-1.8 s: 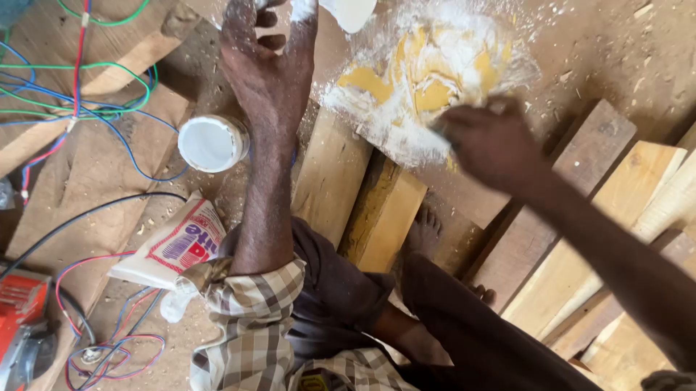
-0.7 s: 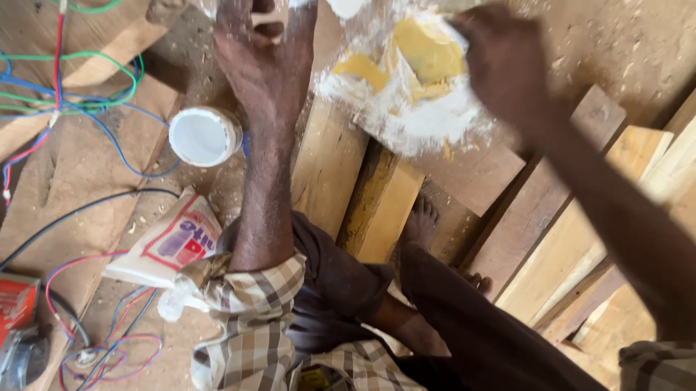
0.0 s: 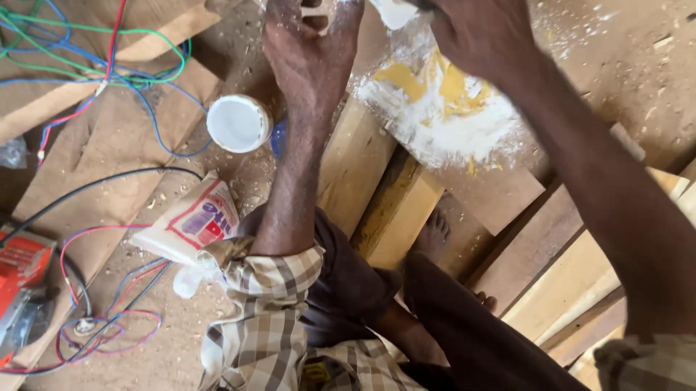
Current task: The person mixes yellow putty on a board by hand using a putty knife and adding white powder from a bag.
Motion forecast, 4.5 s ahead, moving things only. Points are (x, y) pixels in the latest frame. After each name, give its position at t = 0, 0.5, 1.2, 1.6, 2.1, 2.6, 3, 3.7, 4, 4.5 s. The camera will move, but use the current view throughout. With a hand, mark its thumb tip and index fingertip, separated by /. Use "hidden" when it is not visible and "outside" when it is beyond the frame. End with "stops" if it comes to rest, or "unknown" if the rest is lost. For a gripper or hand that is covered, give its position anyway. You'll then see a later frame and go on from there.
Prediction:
metal putty knife: (409, 7) (397, 9) (447, 106) (535, 73) (519, 104) (494, 97) (438, 122) (484, 110) (446, 85) (461, 147)
yellow putty: (457, 87) (457, 87) (461, 55) (465, 71) (470, 71) (460, 69) (469, 71) (468, 78) (476, 49) (475, 68)
left hand: outside outside outside outside outside/(316, 15) outside outside/(314, 14) outside (345, 1)/outside outside
right hand: (443, 20)/(433, 9) (403, 68)/(390, 55) (454, 112)/(445, 92) (533, 92)/(531, 86) (519, 100)/(508, 107) (495, 85)/(486, 91) (458, 125)/(443, 107) (495, 105)/(480, 106) (461, 92)/(456, 78) (470, 152)/(473, 150)

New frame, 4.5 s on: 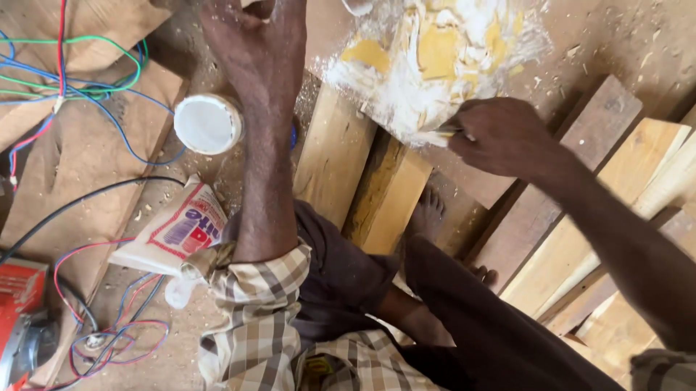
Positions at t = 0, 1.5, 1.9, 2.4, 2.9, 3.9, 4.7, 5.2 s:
metal putty knife: (444, 131) (404, 18) (420, 110) (453, 89) (485, 68) (433, 114) (468, 54) (448, 66)
yellow putty: (444, 49) (416, 68) (415, 55) (418, 55) (423, 52) (446, 60) (422, 52) (421, 54)
right hand: (453, 136)/(456, 134) (417, 29)/(411, 19) (447, 104)/(432, 114) (476, 17)/(470, 13) (483, 80)/(487, 76) (445, 118)/(432, 103) (484, 61)/(465, 64) (450, 73)/(453, 80)

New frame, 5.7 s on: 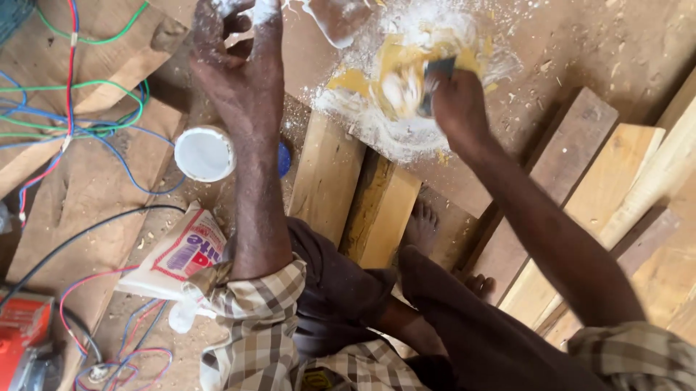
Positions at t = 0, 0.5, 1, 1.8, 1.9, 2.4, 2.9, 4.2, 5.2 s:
metal putty knife: (435, 83) (396, 98) (389, 77) (421, 84) (400, 49) (453, 69) (424, 76) (382, 57) (430, 39)
yellow putty: (411, 70) (410, 61) (394, 58) (404, 72) (415, 96) (418, 88) (398, 78) (413, 91) (417, 78)
left hand: (270, 9)/(252, 2) (266, 17)/(245, 14) (262, 13)/(240, 13) (277, 21)/(238, 2) (278, 24)/(251, 13) (266, 22)/(246, 18) (264, 22)/(247, 17) (261, 14)/(245, 13) (263, 20)/(238, 9)
right hand: (435, 67)/(424, 87) (406, 118)/(405, 102) (407, 96)/(401, 91) (429, 92)/(429, 95) (413, 49)/(411, 50) (461, 74)/(459, 73) (429, 70)/(426, 85) (380, 58)/(383, 55) (432, 36)/(432, 39)

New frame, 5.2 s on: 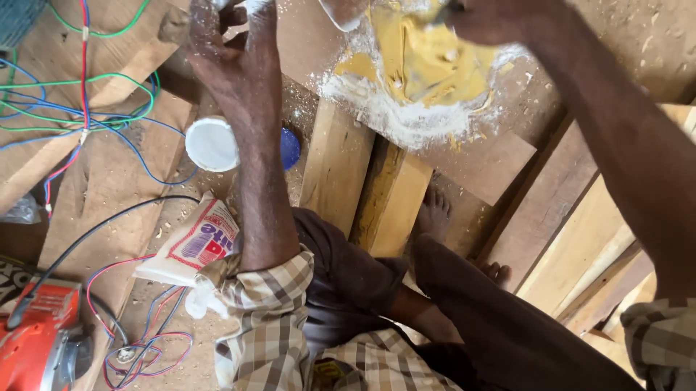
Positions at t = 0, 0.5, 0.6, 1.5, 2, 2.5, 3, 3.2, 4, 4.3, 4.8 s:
metal putty knife: (443, 15) (437, 47) (427, 35) (418, 124) (428, 106) (366, 110) (450, 156) (440, 141) (443, 139) (428, 107) (432, 113)
yellow putty: (430, 59) (415, 58) (412, 56) (415, 75) (420, 59) (440, 52) (430, 64) stops
left hand: (264, 1)/outside (260, 7)/outside (261, 4)/outside (256, 19)/(233, 8) (249, 11)/(235, 8) (252, 21)/(229, 37) (246, 18)/(227, 41) (247, 18)/(226, 44) unknown
right hand: (444, 12)/(445, 16) (447, 54)/(439, 54) (434, 39)/(426, 35) (438, 111)/(423, 116) (442, 118)/(430, 103) (392, 106)/(374, 111) (473, 136)/(460, 142) (461, 130)/(453, 133) (457, 145)/(444, 126) (438, 116)/(429, 104) (448, 129)/(438, 107)

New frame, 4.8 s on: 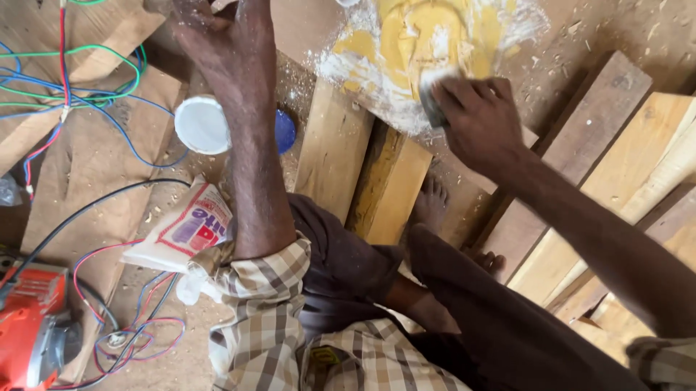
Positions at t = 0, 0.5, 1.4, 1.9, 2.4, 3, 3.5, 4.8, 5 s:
metal putty knife: (434, 99) (456, 101) (416, 59) (435, 101) (504, 37) (448, 16) (423, 37) outside (418, 16)
yellow putty: (431, 41) (429, 50) (421, 19) (426, 43) (438, 44) (415, 48) (412, 52) (440, 46) (436, 50)
left hand: outside outside outside outside outside outside/(222, 2) unknown
right hand: (450, 116)/(440, 92) (453, 101)/(456, 98) (428, 74)/(429, 75) (448, 100)/(447, 99) (506, 49)/(520, 50) (454, 44)/(446, 42) (424, 64)/(417, 65) outside (435, 20)/(434, 18)

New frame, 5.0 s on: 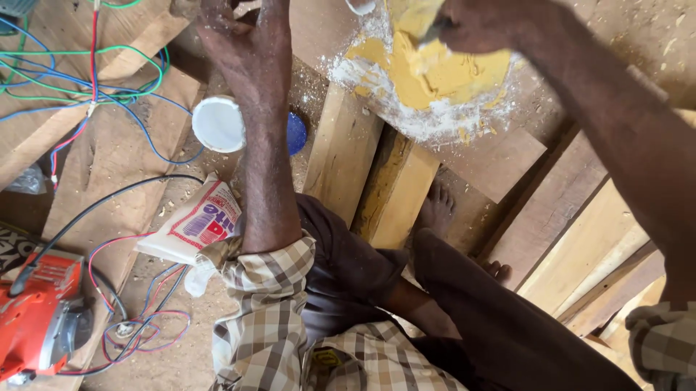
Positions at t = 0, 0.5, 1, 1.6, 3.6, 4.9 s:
metal putty knife: (431, 32) (454, 73) (436, 128) (453, 44) (524, 83) (484, 129)
yellow putty: (446, 63) (427, 54) (447, 57) (426, 66) (412, 48) (412, 48)
white printed powder bag: (198, 224) (198, 224) (198, 224) (198, 224) (198, 224) (188, 294)
left hand: outside outside outside outside outside (177, 345)/(163, 354)
right hand: (446, 35)/(446, 34) (476, 75)/(460, 76) (459, 131)/(444, 114) (453, 71)/(451, 68) (549, 99)/(535, 96) (533, 120)/(530, 98)

